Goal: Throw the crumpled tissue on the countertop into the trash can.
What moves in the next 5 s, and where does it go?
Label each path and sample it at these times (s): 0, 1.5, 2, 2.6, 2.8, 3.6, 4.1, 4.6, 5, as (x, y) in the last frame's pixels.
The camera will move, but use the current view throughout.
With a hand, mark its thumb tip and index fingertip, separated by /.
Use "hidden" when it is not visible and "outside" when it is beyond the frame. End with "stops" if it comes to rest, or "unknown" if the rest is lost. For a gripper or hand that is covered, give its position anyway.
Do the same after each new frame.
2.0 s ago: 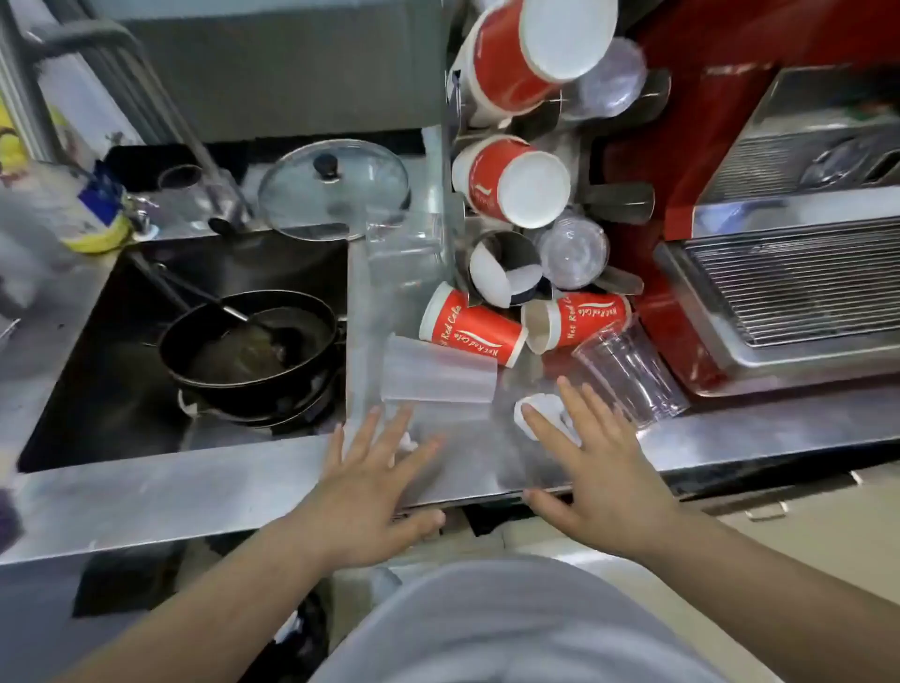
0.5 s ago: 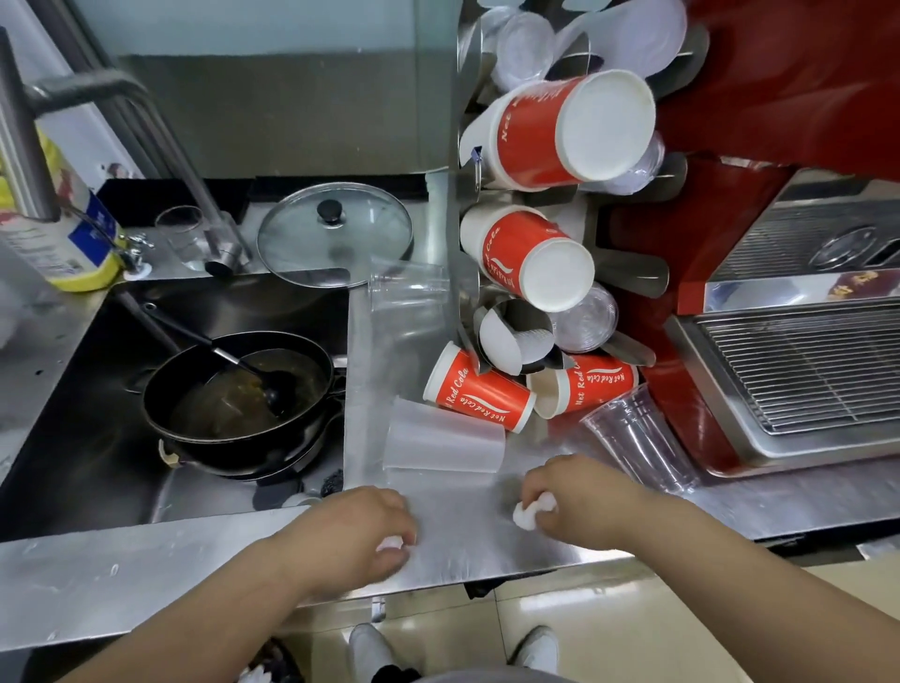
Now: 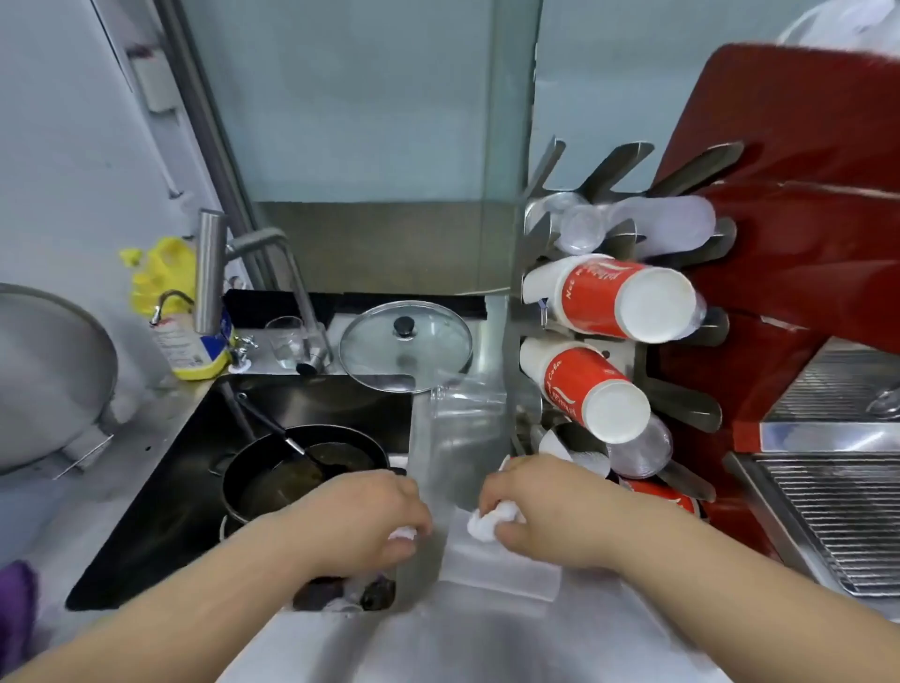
crumpled white tissue: (404, 534) outside outside outside outside outside outside outside hidden
crumpled white tissue: (491, 521) outside outside outside outside outside outside outside hidden
left hand: (421, 536)/(438, 526) outside outside outside outside outside outside outside outside
right hand: (493, 518)/(471, 507) outside outside outside outside outside outside outside outside

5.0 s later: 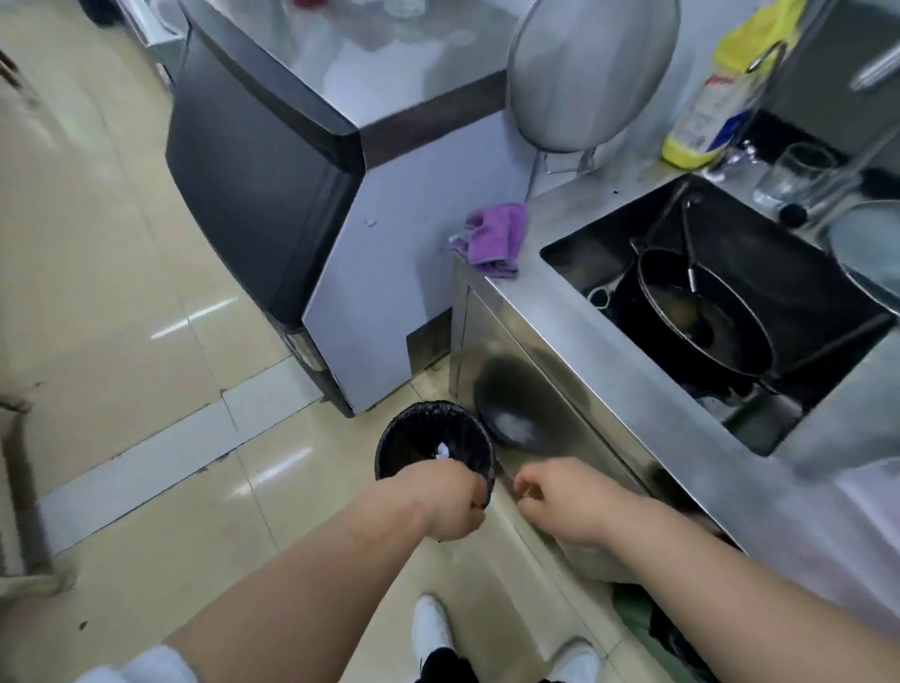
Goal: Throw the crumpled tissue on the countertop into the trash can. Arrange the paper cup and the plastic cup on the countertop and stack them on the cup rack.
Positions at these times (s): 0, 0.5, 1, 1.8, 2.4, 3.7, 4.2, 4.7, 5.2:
frosted plastic cup: hidden outside outside outside outside outside (858, 553) stops
left hand: (476, 506)/(470, 507) (640, 549)/(627, 533) (893, 627)/(894, 605) outside outside (842, 585)/outside (810, 571)/(869, 546) outside outside
right hand: (520, 498)/(515, 496) (703, 572)/(691, 545) outside outside outside outside outside outside outside

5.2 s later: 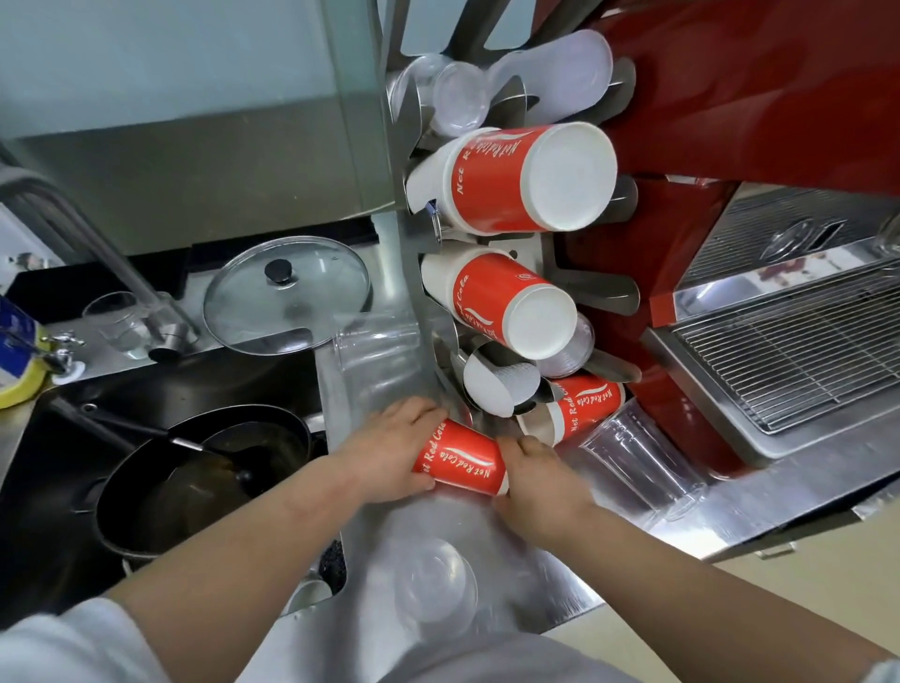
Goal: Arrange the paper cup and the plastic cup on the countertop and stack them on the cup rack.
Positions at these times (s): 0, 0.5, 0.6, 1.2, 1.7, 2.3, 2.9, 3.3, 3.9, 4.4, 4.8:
red paper cup: (460, 456) (465, 474) (462, 470) (434, 485) (433, 462) stops
clear plastic cup: (377, 342) (377, 342) (377, 342) (377, 342) (377, 342) (355, 322) (379, 352) (376, 349) (348, 345) (351, 371) (360, 374)
left hand: (435, 479)/(447, 404) (440, 503)/(447, 422) (446, 508)/(443, 426) (439, 523)/(434, 460) (392, 482)/(399, 451) (330, 329)/(334, 272) (365, 357)/(370, 298) (362, 360)/(366, 305) (336, 362)/(341, 301) (356, 390)/(351, 326) (360, 393)/(353, 361)
right hand: (505, 491)/(501, 444) (492, 507)/(496, 436) (487, 494)/(488, 421) (453, 486)/(442, 434) (433, 433)/(438, 426) (353, 323)/(354, 278) (375, 353)/(377, 301) (381, 336)/(379, 309) (357, 333)/(336, 295) (344, 350)/(324, 302) (345, 353)/(330, 303)

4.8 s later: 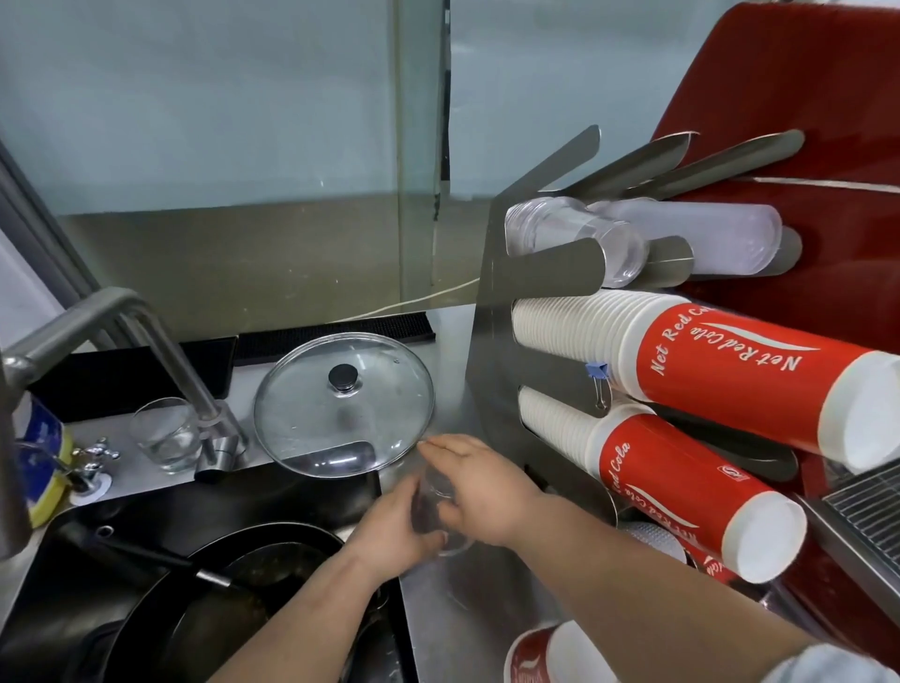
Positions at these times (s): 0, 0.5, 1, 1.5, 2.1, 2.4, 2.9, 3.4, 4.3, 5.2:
red paper cup: (712, 563) (712, 563) (712, 563) (712, 563) (712, 563) (712, 563) (695, 569) (712, 582) (690, 611) (692, 622)
clear plastic cup: (439, 510) (442, 511) (459, 496) stops
left hand: (442, 538)/(431, 493) (422, 516)/(416, 511) (451, 524)/(432, 498) outside/(684, 676) outside outside/(777, 604) (732, 682)/(710, 575) outside/(720, 583) outside/(684, 584) outside/(675, 580)
right hand: (440, 497)/(420, 433) (431, 487)/(428, 436) (460, 504)/(462, 470) outside outside outside/(770, 640) (740, 631)/(707, 550) (761, 655)/(721, 597) (752, 658)/(710, 574) (756, 635)/(715, 562)

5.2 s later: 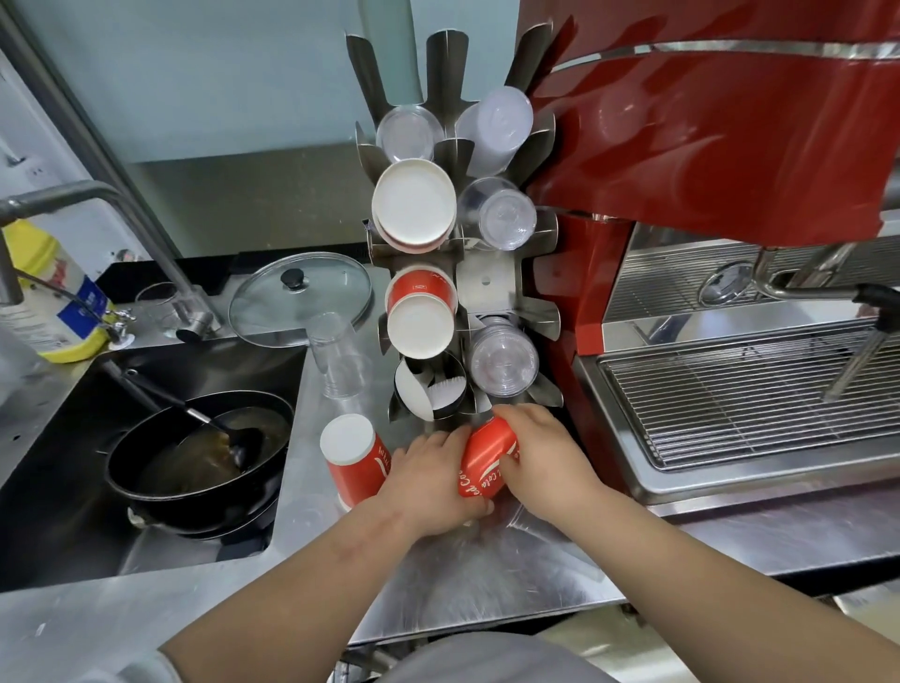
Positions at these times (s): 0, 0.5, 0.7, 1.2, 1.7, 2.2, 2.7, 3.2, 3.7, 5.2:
red paper cup: (487, 456) (481, 457) (479, 464) (469, 472) (474, 483) stops
clear plastic cup: (541, 532) (541, 532) (541, 532) (541, 532) (541, 532) (575, 569) (576, 578) (538, 506) (335, 420) (313, 328)
left hand: (491, 503)/(471, 419) (491, 497)/(465, 421) (488, 496)/(475, 426) (476, 504)/(461, 444) (477, 511)/(462, 420) (536, 606)/(557, 521) (534, 606)/(562, 505) (521, 585)/(526, 463) (370, 500)/(367, 404) (318, 352)/(322, 316)
right hand: (507, 453)/(494, 402) (506, 458)/(488, 420) (501, 457)/(480, 441) (491, 468)/(468, 455) (530, 491)/(514, 455) (579, 623)/(578, 536) (597, 638)/(591, 547) (556, 535)/(563, 437) (336, 430)/(344, 333) (307, 327)/(316, 286)

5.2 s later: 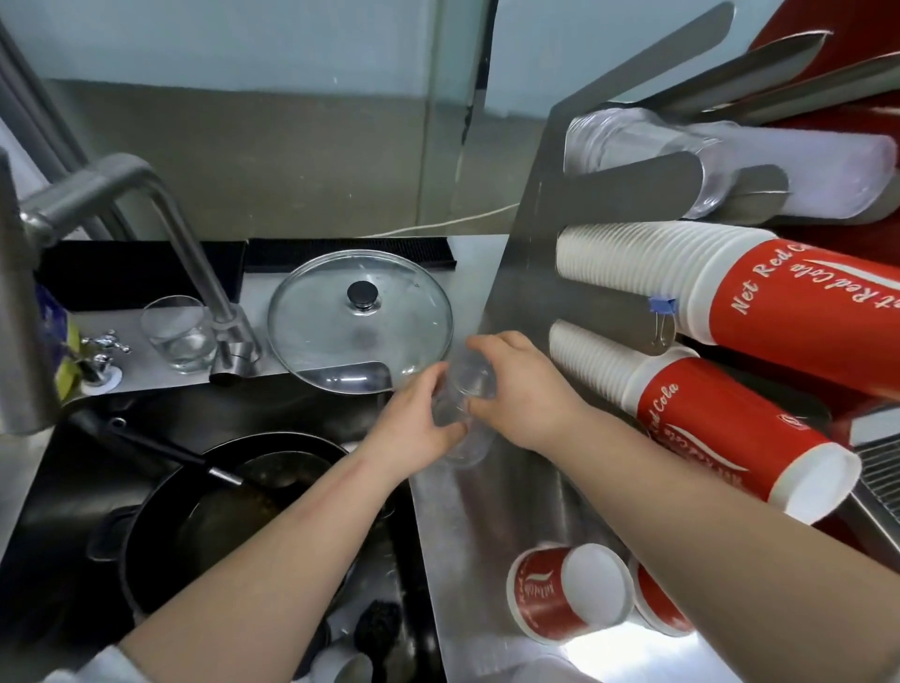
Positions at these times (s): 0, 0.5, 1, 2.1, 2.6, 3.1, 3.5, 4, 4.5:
red paper cup: (567, 591) (567, 591) (567, 591) (581, 591) (774, 652) (886, 620) (795, 605) (738, 621) (712, 625)
red paper cup: (658, 599) (658, 599) (658, 599) (658, 599) (658, 599) (658, 599) (658, 599) (658, 599) (702, 667)
clear plastic cup: (464, 394) (460, 408) (469, 403) (478, 411) stops
left hand: (470, 427)/(456, 369) (464, 438)/(451, 387) (451, 440)/(433, 370) (604, 636)/(614, 537) outside/(867, 600) outside (867, 667)/(831, 552) (785, 663)/(766, 572) outside/(713, 611)
right hand: (470, 400)/(467, 337) (465, 420)/(463, 356) (469, 416)/(473, 359) (641, 634)/(621, 561) outside outside outside/(898, 576) (824, 675)/(803, 590) outside/(790, 594)

